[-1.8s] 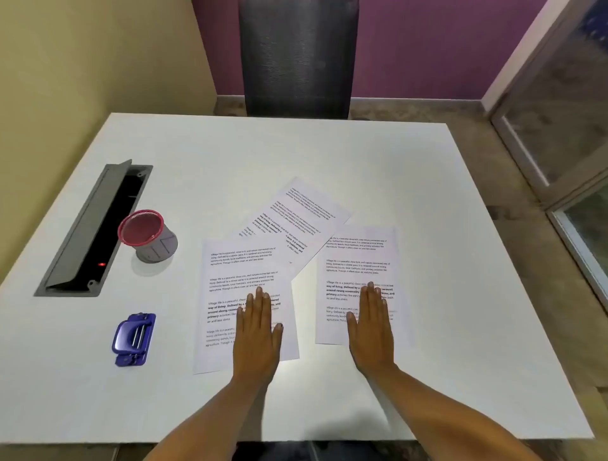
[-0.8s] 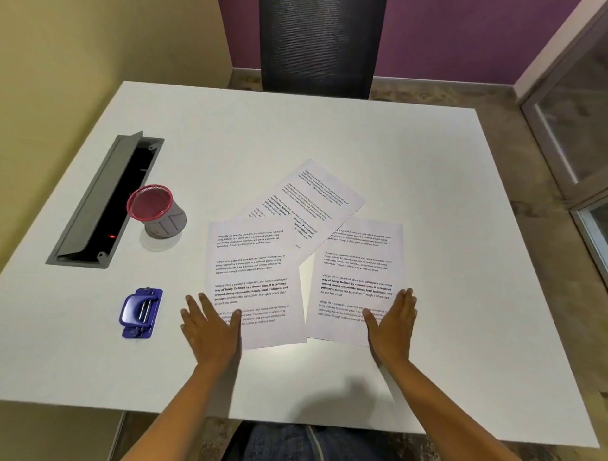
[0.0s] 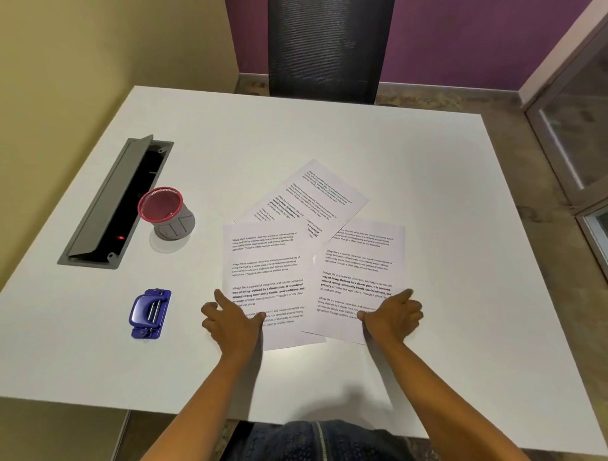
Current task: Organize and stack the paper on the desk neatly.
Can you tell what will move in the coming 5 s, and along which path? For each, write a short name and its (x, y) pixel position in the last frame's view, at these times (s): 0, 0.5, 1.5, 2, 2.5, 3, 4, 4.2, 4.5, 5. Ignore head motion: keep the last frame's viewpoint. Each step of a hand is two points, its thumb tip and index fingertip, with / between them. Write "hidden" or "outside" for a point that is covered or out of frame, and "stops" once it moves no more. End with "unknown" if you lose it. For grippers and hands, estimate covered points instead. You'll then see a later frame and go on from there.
printed paper sheet: (357, 280) (363, 278) (295, 250) (284, 276) (300, 241) (307, 209) (306, 228) (305, 243) (317, 262) (315, 281)
printed paper sheet: (270, 282) (271, 284) (238, 282) hidden hidden hidden hidden hidden hidden hidden
left hand: (265, 317)/(221, 298) (237, 311)/(221, 302) (227, 299)/(229, 295) (246, 293)/(240, 296) (248, 251)/(249, 246) (266, 205)/(262, 201) (271, 241)/(259, 231) (271, 264)/(259, 256) (265, 292)/(264, 290) (274, 308)/(271, 301)
right hand: (357, 315)/(410, 295) (404, 314)/(412, 303) (352, 279)/(351, 270) (336, 302)/(330, 290) (335, 273)/(334, 276) (333, 236)/(333, 234) (333, 252)/(337, 249) (340, 266)/(338, 262) (356, 287)/(360, 277) (363, 306)/(356, 297)

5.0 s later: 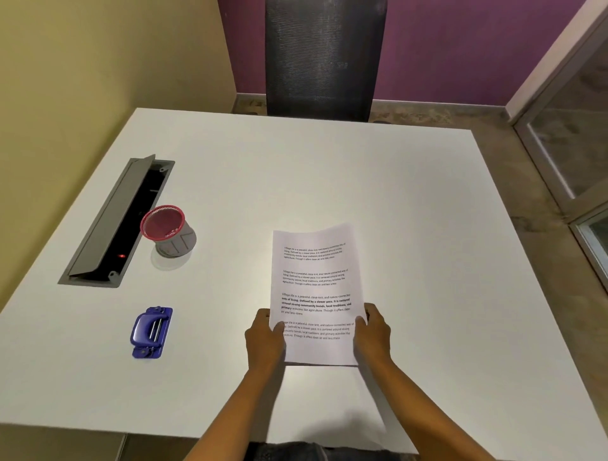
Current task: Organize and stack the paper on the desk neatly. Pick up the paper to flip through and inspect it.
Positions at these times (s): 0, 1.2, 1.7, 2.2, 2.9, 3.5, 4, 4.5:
printed paper sheet: (316, 296) (327, 276) (328, 273) (326, 270) (305, 224) (338, 235) (332, 233) (330, 251)
left hand: (277, 324)/(274, 317) (278, 264)/(279, 256) (282, 264)/(278, 251) (278, 269)/(277, 255) (263, 240)/(259, 227) (251, 246)/(250, 234) (256, 234)/(257, 225) (261, 251)/(262, 241)
right hand: (365, 320)/(357, 310) (373, 276)/(379, 265) (375, 276)/(378, 264) (371, 278)/(372, 267) (365, 276)/(368, 271) (411, 255)/(409, 246) (404, 242)/(404, 237) (399, 258)/(400, 252)

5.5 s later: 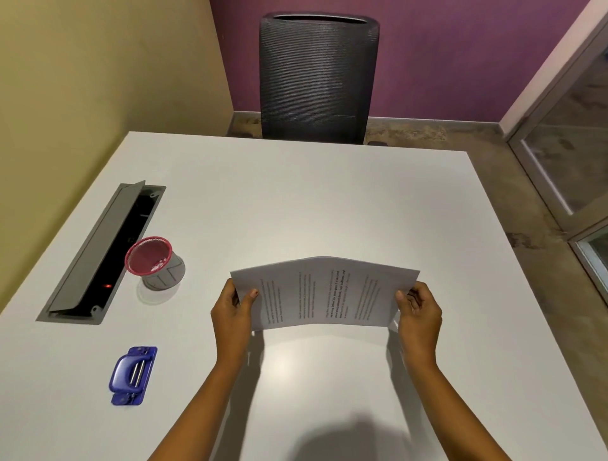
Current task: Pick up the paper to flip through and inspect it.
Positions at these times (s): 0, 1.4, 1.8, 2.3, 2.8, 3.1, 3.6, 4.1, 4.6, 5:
printed paper sheet: (324, 293) (324, 270) (333, 258) (332, 277) (335, 281) (337, 283) (335, 287) (331, 299) (287, 262) (290, 264)
left hand: (251, 291)/(251, 279) (253, 288)/(248, 269) (275, 266)/(281, 251) (282, 273)/(285, 259) (281, 278)/(286, 270) (278, 282)/(283, 279) (273, 289)/(281, 289) (271, 298)/(284, 295) (239, 297)/(239, 288) (218, 293)/(214, 287)
right hand: (399, 294)/(399, 287) (368, 284)/(364, 276) (374, 273)/(376, 265) (373, 283)/(382, 270) (381, 285)/(384, 282) (382, 289)/(384, 286) (387, 291)/(385, 290) (384, 302)/(384, 294) (346, 326)/(350, 311) (363, 295)/(360, 276)

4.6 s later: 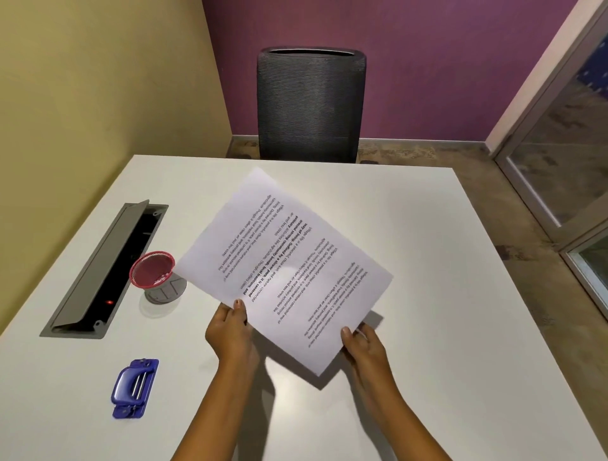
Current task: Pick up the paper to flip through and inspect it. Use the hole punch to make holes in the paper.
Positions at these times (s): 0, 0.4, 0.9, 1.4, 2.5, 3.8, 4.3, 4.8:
printed paper sheet: (285, 270) (288, 272) (302, 275) (315, 276) (319, 293) (312, 305) (309, 323) (302, 330)
left hand: (240, 304)/(240, 296) (220, 301)/(216, 295) (227, 283)/(228, 275) (244, 282)/(243, 272) (252, 300)/(250, 289) (259, 352)/(263, 362) (180, 376)/(180, 364) (120, 379)/(118, 380)
right hand: (342, 330)/(346, 316) (357, 299)/(354, 282) (377, 283)/(373, 273) (383, 287)/(383, 279) (383, 301)/(383, 294) (347, 336)/(349, 320) (345, 338)/(341, 325) (340, 340)/(337, 334)

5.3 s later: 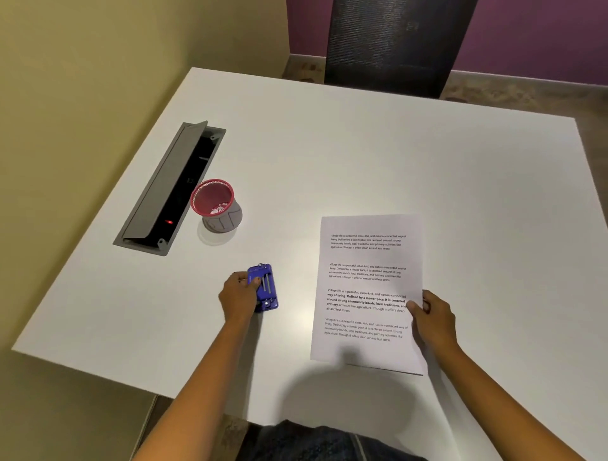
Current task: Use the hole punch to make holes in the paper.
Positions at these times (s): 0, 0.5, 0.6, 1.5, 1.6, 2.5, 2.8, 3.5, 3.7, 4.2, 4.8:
printed paper sheet: (369, 289) (370, 286) (367, 286) (351, 282) (351, 284) (348, 289) stops
blue hole punch: (260, 288) (300, 280) stops
left hand: (254, 280)/(250, 280) (291, 272)/(293, 265) (291, 272)/(293, 265) (291, 272)/(292, 266) (291, 272)/(293, 265) (292, 272)/(290, 265) (291, 272)/(289, 265) (296, 275)/(292, 266) (297, 275)/(292, 270) (294, 276)/(287, 281) (290, 277)/(278, 276)
right hand: (411, 304)/(408, 298) (411, 300)/(409, 292) (408, 300)/(405, 291) (392, 295)/(390, 288) (392, 297)/(390, 290) (397, 299)/(395, 291) (396, 298)/(395, 290) (396, 304)/(396, 298) stops

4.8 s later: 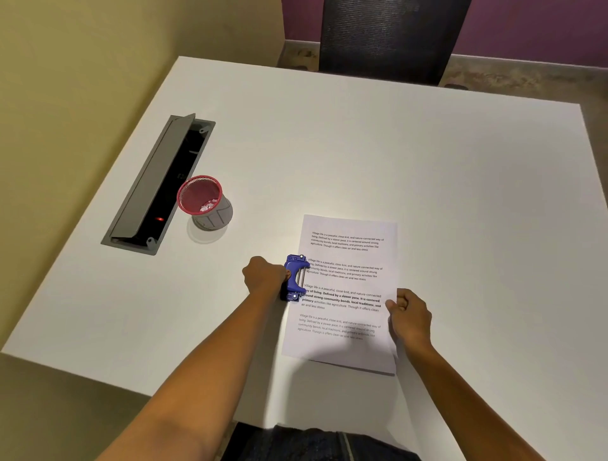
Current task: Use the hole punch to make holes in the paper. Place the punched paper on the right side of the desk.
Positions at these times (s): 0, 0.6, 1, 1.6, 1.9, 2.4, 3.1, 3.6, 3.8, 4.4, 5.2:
printed paper sheet: (345, 290) (344, 290) (345, 291) (344, 291) (344, 290) (365, 296) (397, 276) (412, 276) (412, 277) (424, 285) (487, 232)
left hand: (282, 276)/(269, 275) (277, 274)/(270, 273) (278, 278)/(271, 275) (288, 275)/(286, 271) (296, 282)/(290, 270) (295, 283)/(297, 269) (335, 277)/(337, 288) (328, 263)/(340, 280) (335, 241)/(353, 259) (347, 230)/(348, 236) (418, 230)/(416, 234)
right hand: (391, 302)/(391, 296) (391, 303)/(391, 298) (391, 302)/(393, 295) (390, 303)/(391, 297) (391, 303)/(390, 303) (409, 309)/(412, 307) (446, 305)/(449, 295) (464, 307)/(467, 298) (468, 310)/(472, 301) (483, 319)/(487, 309) (542, 254)/(549, 248)

